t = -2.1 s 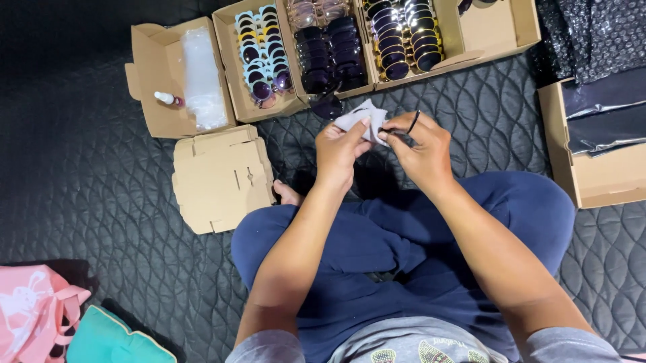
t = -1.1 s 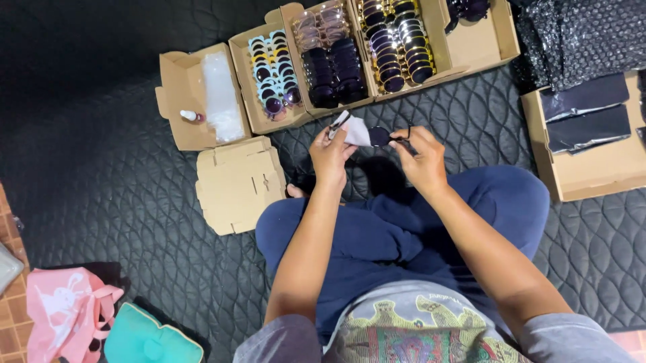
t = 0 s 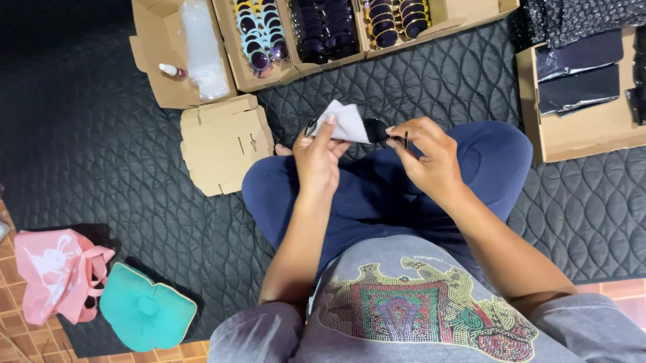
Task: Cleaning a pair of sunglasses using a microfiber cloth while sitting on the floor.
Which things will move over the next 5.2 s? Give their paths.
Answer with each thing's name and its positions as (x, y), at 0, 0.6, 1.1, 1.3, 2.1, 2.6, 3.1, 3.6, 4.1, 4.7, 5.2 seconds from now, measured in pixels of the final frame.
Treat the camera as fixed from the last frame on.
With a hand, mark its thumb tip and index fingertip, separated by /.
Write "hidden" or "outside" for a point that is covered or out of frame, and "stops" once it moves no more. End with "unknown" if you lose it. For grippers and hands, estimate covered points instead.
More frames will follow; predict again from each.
black round sunglasses: (355, 129) (358, 131) (353, 138) (353, 135) (351, 139) (350, 140) (347, 141) (347, 141) (348, 139) (338, 139) (346, 137)
white microfiber cloth: (343, 122) (343, 124) (338, 130) (348, 132) (335, 130) (342, 133) (334, 133) (334, 132) (337, 128) (359, 140) (350, 136)
left hand: (330, 117)/(329, 117) (326, 117)/(325, 118) (324, 123)/(325, 126) (340, 129)/(337, 130) (318, 127)/(310, 113) (327, 123)/(328, 126) (319, 127)/(320, 125) (320, 128)/(322, 126) (321, 119)/(323, 120) (355, 136)/(353, 138) (335, 131)/(337, 135)
right hand: (392, 138)/(390, 134) (395, 141)/(394, 139) (392, 148)/(390, 147) (390, 147)/(391, 146) (390, 151)/(390, 148) (382, 152)/(381, 148) (382, 154)/(381, 154) (384, 152)/(382, 150) (383, 150)/(382, 148) (378, 151)/(374, 150) (384, 148)/(383, 146)

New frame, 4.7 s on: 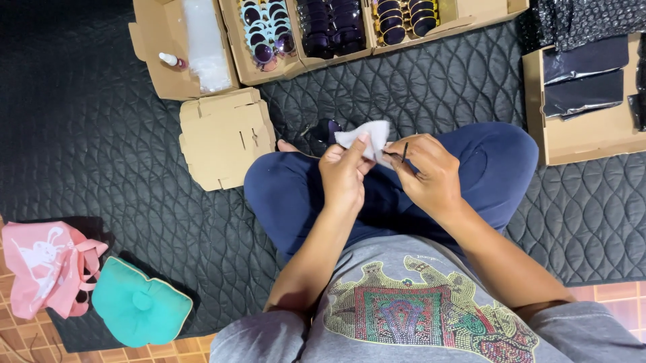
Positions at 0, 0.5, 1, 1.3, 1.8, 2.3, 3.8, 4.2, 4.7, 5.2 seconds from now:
white microfiber cloth: (367, 139) (360, 135) (342, 128) (346, 134) (368, 143) (367, 143) (343, 134) (344, 134) (335, 134) (329, 134)
left hand: (364, 135)/(361, 137) (345, 129)/(346, 134) (323, 120)/(325, 125) (334, 124)/(333, 126) (374, 143)/(374, 144) (364, 142)/(364, 148) (324, 124)/(328, 125) (335, 131)/(334, 124) (333, 124)/(334, 125) (321, 125)/(328, 126)

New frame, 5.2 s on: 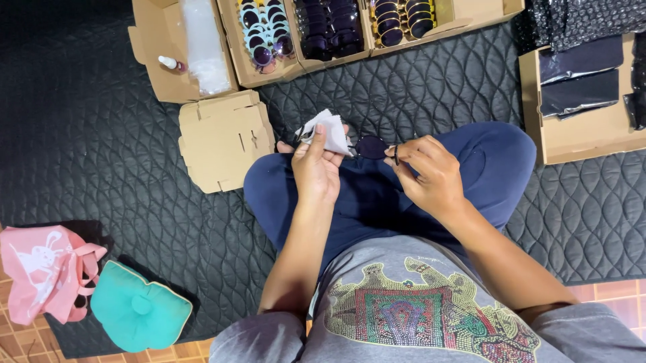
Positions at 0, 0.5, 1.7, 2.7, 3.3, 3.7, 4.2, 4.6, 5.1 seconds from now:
white microfiber cloth: (328, 133) (331, 136) (358, 143) (341, 140) (356, 146) (360, 146) (356, 144) (325, 133) (332, 131)
left hand: (321, 124)/(327, 125) (326, 127)/(333, 126) (367, 132)/(366, 137) (336, 130)/(341, 127) (362, 142)/(365, 140) (373, 139)/(372, 141) (355, 135)/(356, 137) (322, 123)/(326, 119) (335, 124)/(339, 120)
right hand: (392, 153)/(390, 157) (391, 154)/(389, 155) (383, 157)/(380, 154) (386, 155)/(382, 153) (382, 154)/(378, 153) (379, 157)/(375, 157) (383, 156)/(380, 152) (382, 157)/(380, 155) (382, 154)/(379, 149)

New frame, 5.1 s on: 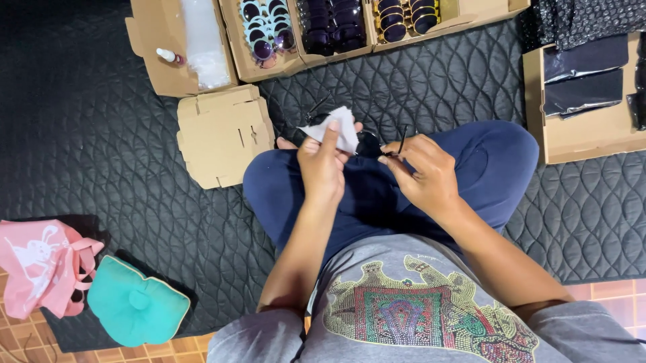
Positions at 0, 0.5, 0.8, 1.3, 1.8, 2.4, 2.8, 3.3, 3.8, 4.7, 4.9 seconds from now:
black round sunglasses: (349, 137) (346, 134) (348, 137) (344, 139) (336, 137) (355, 129) (361, 134) (367, 150) stops
white microfiber cloth: (334, 129) (363, 140) (364, 144) (359, 144) (390, 137) (381, 145) (383, 151) (420, 112) (383, 148) (381, 151) (414, 119)
left hand: (337, 121)/(340, 118) (367, 141)/(357, 118) (349, 136)/(358, 121) (343, 134)/(351, 123) (336, 132)/(348, 123) (351, 134)/(364, 129) (358, 136)/(372, 130) (360, 145)/(376, 145) (354, 141)/(366, 143) (358, 137)/(369, 148) (354, 145)/(370, 146)
right hand: (384, 153)/(382, 148) (389, 145)/(387, 137) (389, 143)/(390, 130) (384, 156)/(391, 133) (411, 135)/(411, 122) (393, 146)/(396, 133) (390, 147)/(392, 136) (439, 110)/(433, 112) (387, 144)/(391, 137) (383, 153)/(390, 147) (427, 116)/(423, 120)

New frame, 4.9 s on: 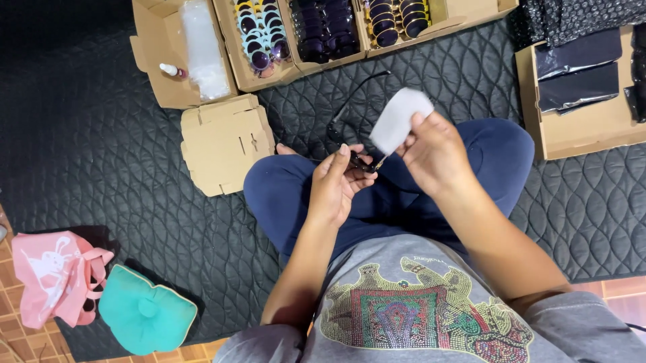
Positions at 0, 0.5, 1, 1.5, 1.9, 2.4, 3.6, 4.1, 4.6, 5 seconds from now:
black round sunglasses: (352, 149) (349, 138) (345, 156) (353, 144) (346, 158) (338, 141) (350, 159) (346, 143) (331, 158) (335, 138)
white microfiber cloth: (400, 119) (374, 150) (411, 109) (366, 158) (413, 110) (368, 155) (406, 115) (363, 157) (406, 115) (368, 152)
left hand: (345, 147)/(361, 147) (344, 141)/(357, 135) (339, 153)/(354, 148) (346, 140)/(361, 143) (339, 154)/(355, 152) (338, 145)/(345, 136) (339, 149)/(356, 153) (337, 138)/(353, 136) (328, 160)/(337, 149) (344, 144)/(345, 131)
right hand: (413, 115)/(409, 119) (372, 151)/(379, 139) (428, 101)/(424, 113) (365, 160)/(371, 153) (431, 98)/(421, 107) (373, 151)/(375, 143) (423, 106)/(415, 115) (360, 156)/(364, 148) (422, 100)/(411, 102) (365, 158)/(368, 147)

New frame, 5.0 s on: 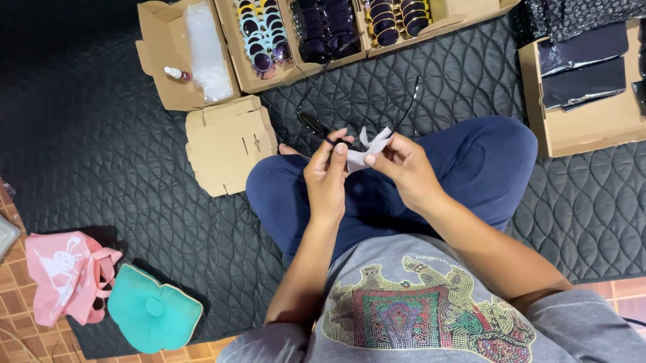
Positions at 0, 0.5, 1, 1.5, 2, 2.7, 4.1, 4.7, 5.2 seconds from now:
black round sunglasses: (334, 138) (336, 157) (352, 147) (346, 155) (333, 144) (344, 136) (338, 156) (325, 157) (341, 159)
white microfiber cloth: (367, 151) (407, 117) (364, 165) (411, 115) (374, 144) (365, 157) (389, 122) (387, 112) (368, 143)
left hand: (342, 143)/(344, 131) (331, 160)/(342, 150) (343, 142)/(361, 144) (337, 153)/(352, 149) (340, 149)/(342, 137) (338, 140)/(349, 133) (336, 156)/(346, 149) (339, 163)/(337, 148) (354, 161)/(332, 139)
right hand: (364, 157)/(367, 146) (421, 107)/(409, 106) (357, 169)/(362, 157) (421, 102)/(413, 103) (377, 139)/(377, 137) (362, 160)/(368, 153) (396, 116)/(390, 113) (391, 99)/(388, 100) (376, 141)/(382, 145)

